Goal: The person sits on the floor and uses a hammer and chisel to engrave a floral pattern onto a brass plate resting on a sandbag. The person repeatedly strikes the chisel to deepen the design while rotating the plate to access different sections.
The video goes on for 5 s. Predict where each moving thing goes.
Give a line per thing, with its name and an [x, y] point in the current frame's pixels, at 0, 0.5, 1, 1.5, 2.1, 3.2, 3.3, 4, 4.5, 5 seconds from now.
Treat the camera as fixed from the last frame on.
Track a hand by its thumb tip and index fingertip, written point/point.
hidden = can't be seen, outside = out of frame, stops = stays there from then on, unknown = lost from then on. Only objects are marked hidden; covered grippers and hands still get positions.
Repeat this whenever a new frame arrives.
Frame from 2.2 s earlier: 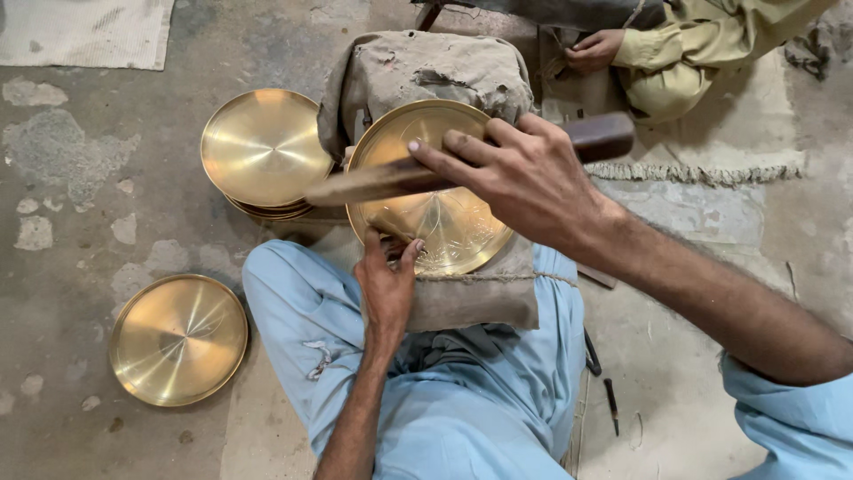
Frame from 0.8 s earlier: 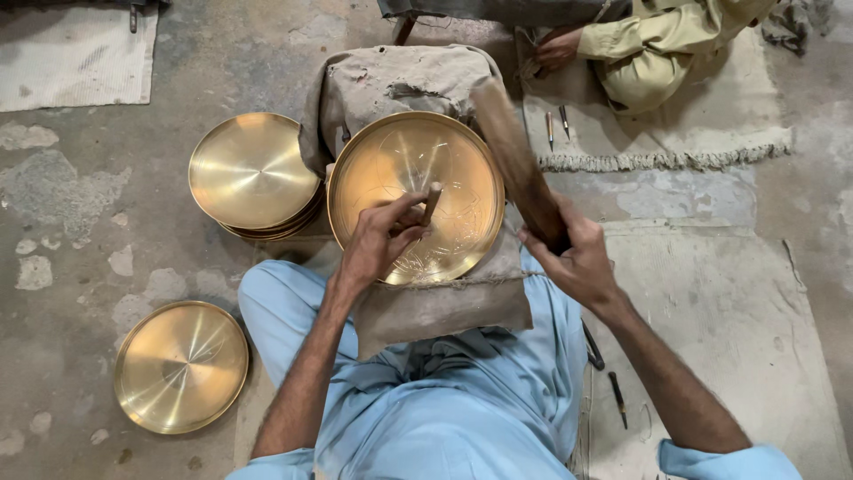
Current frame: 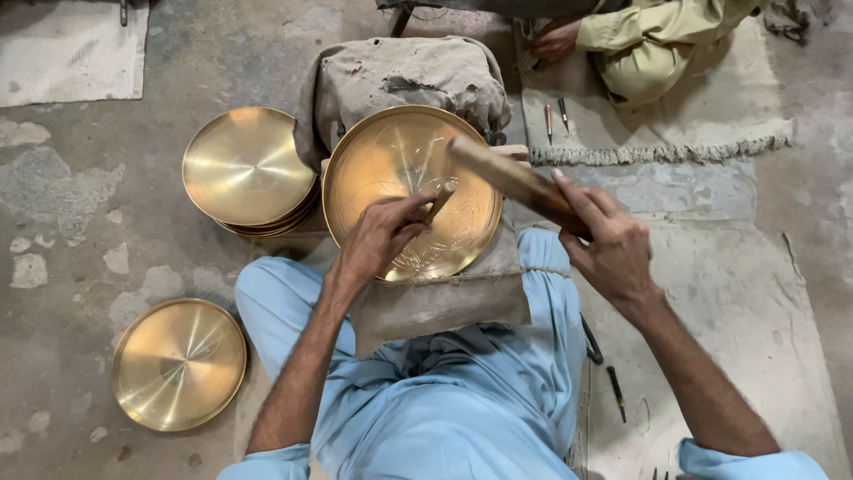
long wooden mallet stick: [544, 197] [541, 188] [556, 206] [551, 212] [550, 195] [545, 168] [520, 154] [531, 154] [511, 156] [506, 160]
small engraving chisel: [435, 208] [437, 209] [446, 217] [443, 219] [425, 211] [396, 210] [396, 210] [405, 206] [397, 210] [400, 214]
left hand: [427, 230]/[439, 193] [427, 229]/[434, 193] [429, 236]/[448, 197] [427, 239]/[441, 201] [419, 238]/[422, 196] [416, 225]/[393, 193] [417, 224]/[394, 198] [415, 222]/[401, 192] [415, 228]/[395, 202] [419, 228]/[399, 203]
right hand: [565, 229]/[561, 173] [556, 227]/[560, 167] [556, 236]/[572, 182] [559, 242]/[562, 188] [564, 209]/[541, 166] [551, 174]/[508, 150] [539, 177]/[500, 128] [537, 155]/[488, 136] [528, 154]/[468, 139] [512, 164]/[466, 143]

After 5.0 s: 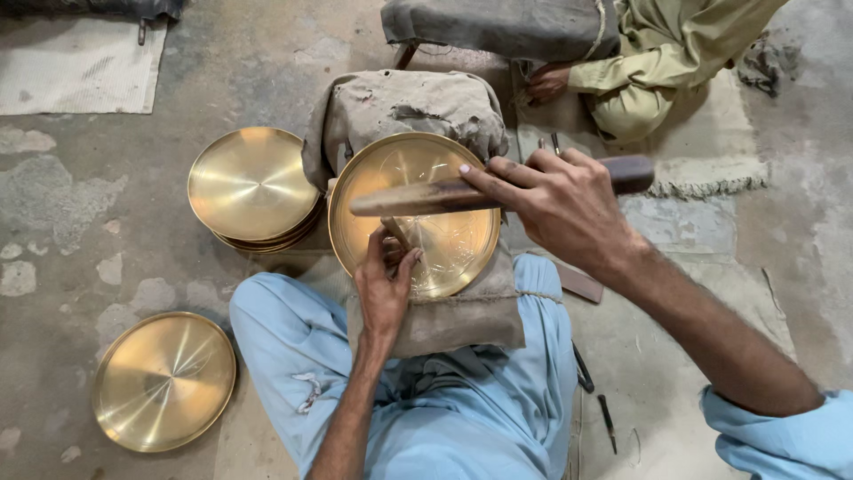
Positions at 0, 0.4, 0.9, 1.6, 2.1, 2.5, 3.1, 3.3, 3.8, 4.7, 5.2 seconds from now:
long wooden mallet stick: [504, 188] [524, 198] [546, 220] [543, 235] [531, 228] [539, 227] [541, 235] [531, 221] [545, 225] [505, 189] [507, 190]
small engraving chisel: [399, 236] [408, 231] [429, 231] [434, 237] [438, 238] [443, 240] [432, 236] [427, 234] [402, 233] [403, 233] [411, 232]
left hand: [416, 250]/[397, 225] [419, 251]/[403, 222] [424, 254]/[423, 217] [424, 258]/[430, 218] [425, 259]/[436, 223] [428, 262]/[441, 223] [422, 261]/[431, 223] [419, 259]/[425, 221] [415, 253]/[398, 219] [416, 253]/[400, 220] [419, 255]/[408, 221]
right hand: [509, 191]/[467, 170] [528, 198]/[489, 178] [557, 238]/[526, 192] [546, 258]/[543, 212] [545, 265]/[540, 205] [547, 257]/[553, 201] [557, 254]/[528, 211] [553, 254]/[540, 195] [559, 250]/[539, 195] [532, 209]/[496, 161] [535, 216]/[509, 165]

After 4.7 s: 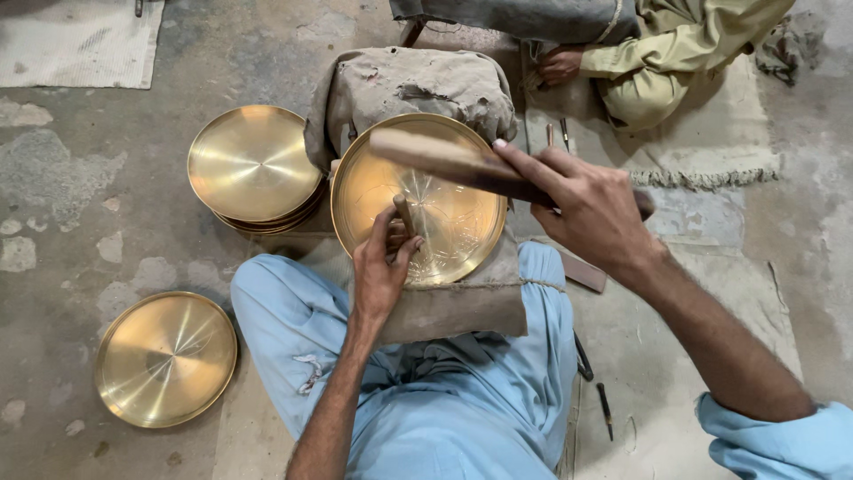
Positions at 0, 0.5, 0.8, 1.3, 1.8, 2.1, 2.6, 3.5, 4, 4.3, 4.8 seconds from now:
long wooden mallet stick: [512, 175] [514, 176] [513, 178] [549, 206] [545, 213] [553, 212] [548, 198] [529, 183] [535, 180] [526, 180] [541, 194]
small engraving chisel: [407, 217] [414, 216] [419, 219] [434, 219] [442, 226] [444, 226] [435, 223] [402, 223] [407, 219] [413, 219] [421, 220]
left hand: [419, 238]/[404, 204] [422, 240]/[411, 205] [425, 244]/[413, 206] [428, 242]/[434, 204] [428, 247]/[440, 207] [429, 250]/[444, 211] [428, 249]/[433, 207] [417, 241]/[401, 206] [417, 242]/[404, 208] [420, 241]/[411, 207] [422, 245]/[417, 208]
right hand: [539, 196]/[503, 145] [541, 203]/[516, 150] [547, 221]/[523, 158] [564, 231]/[541, 176] [559, 253]/[560, 193] [562, 250]/[572, 193] [561, 239]/[564, 180] [550, 206]/[522, 157] [541, 184]/[498, 162] [541, 195]/[509, 154] [552, 211]/[530, 168]

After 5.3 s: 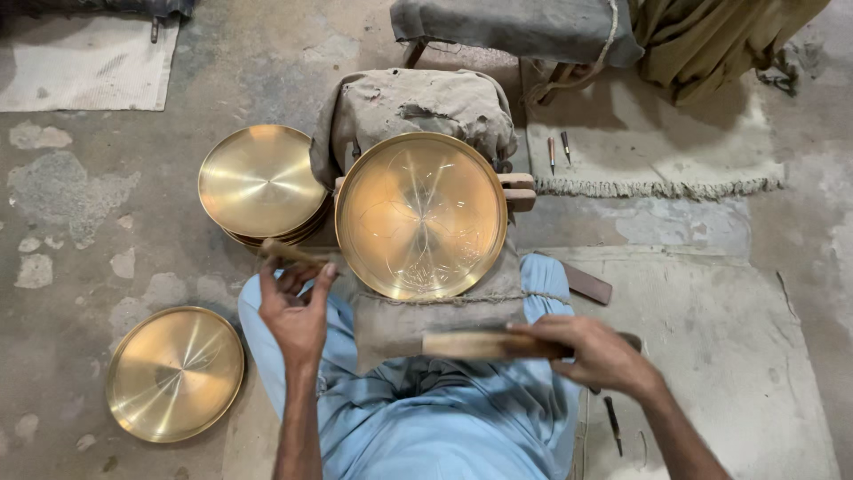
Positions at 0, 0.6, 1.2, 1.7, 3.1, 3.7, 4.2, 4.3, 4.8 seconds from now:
long wooden mallet stick: [530, 345] [482, 395] [482, 395] [482, 395] [498, 389] [601, 318] [579, 259] [582, 245] [573, 248]
small engraving chisel: [293, 255] [269, 310] [263, 325] [268, 326] [421, 232] [465, 235] [472, 237] stops
left hand: [328, 269]/[286, 246] [291, 311]/[281, 301] [290, 319]/[274, 309] [295, 319]/[280, 311] [434, 260]/[420, 213] [457, 259]/[466, 221] [457, 258]/[470, 223] stops
right hand: [549, 361]/[506, 323] [514, 314]/[512, 307] [497, 229]/[499, 233] [492, 250]/[494, 258] [514, 402]/[527, 389] [573, 358]/[586, 347] [586, 298]/[597, 241] [589, 293]/[603, 230] [580, 293]/[590, 229]

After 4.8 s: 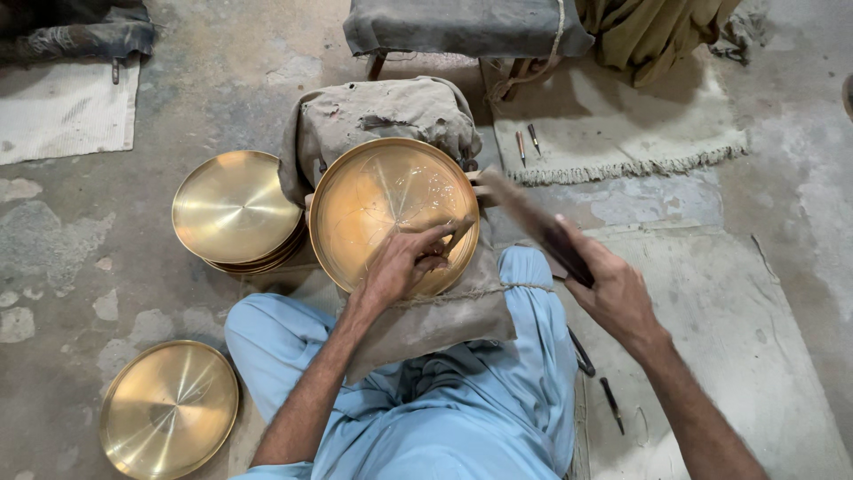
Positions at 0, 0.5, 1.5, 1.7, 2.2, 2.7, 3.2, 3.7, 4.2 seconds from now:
long wooden mallet stick: [549, 236] [548, 243] [563, 259] [557, 257] [561, 271] [560, 276] [559, 282] [559, 290] [555, 298]
small engraving chisel: [454, 239] [454, 240] [458, 241] [462, 243] [460, 248] [461, 252] [462, 256] stops
left hand: [445, 263]/[454, 225] [441, 264]/[453, 223] [441, 266]/[456, 227] [441, 270]/[456, 231] [440, 272]/[459, 233] [441, 276]/[460, 238] [441, 277]/[460, 242] [430, 279]/[459, 245] [432, 281]/[457, 246]
right hand: [563, 279]/[564, 216] [555, 278]/[560, 221] [572, 279]/[559, 234] [570, 288]/[561, 240] [576, 296]/[563, 250] [568, 295]/[560, 257] [570, 305]/[566, 266] [567, 313]/[564, 271] [559, 322]/[559, 284]

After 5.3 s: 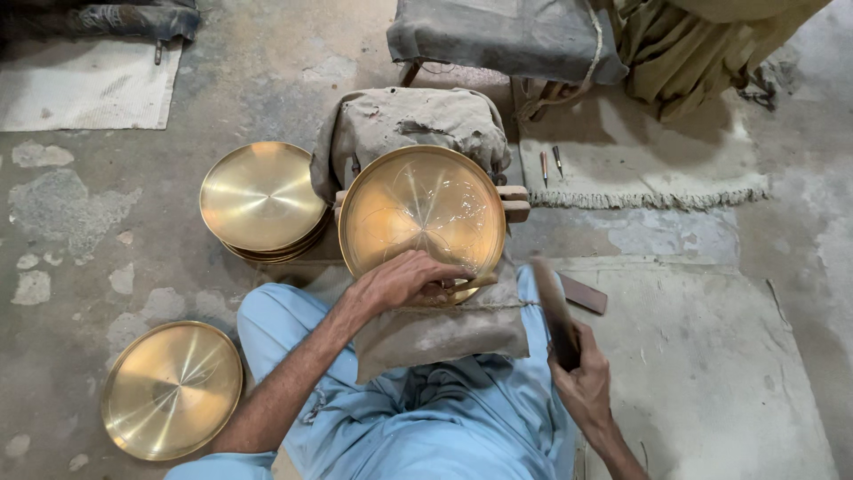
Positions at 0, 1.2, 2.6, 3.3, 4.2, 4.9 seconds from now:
long wooden mallet stick: [561, 331] [556, 337] [550, 348] [546, 347] [544, 343] [536, 333]
small engraving chisel: [471, 284] [464, 275] [463, 292] [458, 286] [458, 289] [426, 260]
left hand: [443, 293]/[469, 270] [440, 297]/[465, 264] [437, 300]/[464, 277] [428, 294]/[451, 272] [430, 301]/[454, 275] [417, 279]/[431, 244]
right hand: [554, 350]/[565, 320] [533, 363]/[552, 332] [542, 369]/[565, 325] [541, 374]/[559, 323] [540, 370]/[557, 320] [547, 364]/[545, 307]

